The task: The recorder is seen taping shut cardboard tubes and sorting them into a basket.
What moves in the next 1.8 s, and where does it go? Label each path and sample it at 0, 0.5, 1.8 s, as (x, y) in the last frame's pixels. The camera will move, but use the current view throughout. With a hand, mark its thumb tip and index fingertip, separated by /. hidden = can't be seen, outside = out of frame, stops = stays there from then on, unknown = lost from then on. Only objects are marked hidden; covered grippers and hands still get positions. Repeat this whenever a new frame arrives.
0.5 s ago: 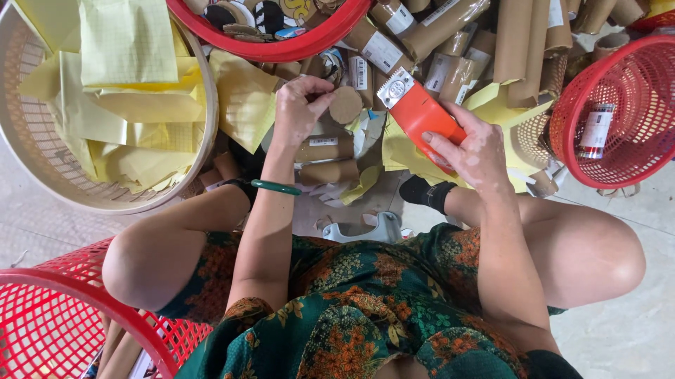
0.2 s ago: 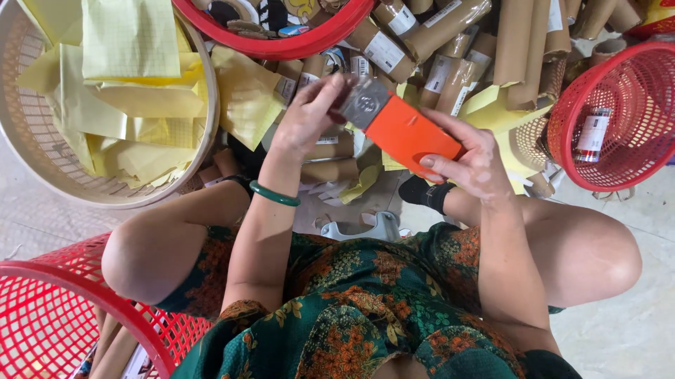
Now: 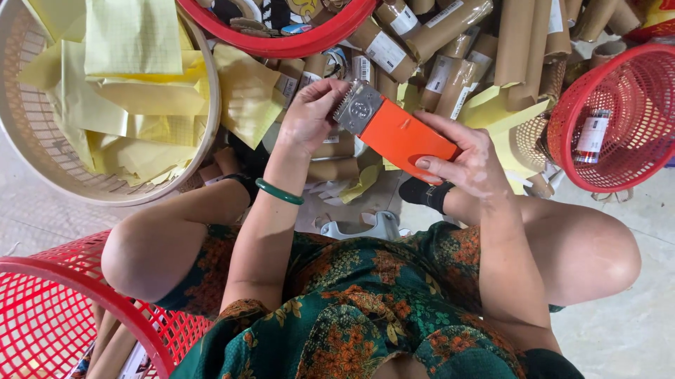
orange tape dispenser: (399, 132) (455, 145) (418, 118)
left hand: (339, 85)/(346, 86) (307, 66)/(311, 68) (360, 121)/(353, 72)
right hand: (421, 164)/(424, 117) (483, 172)/(472, 128) (420, 143)/(432, 104)

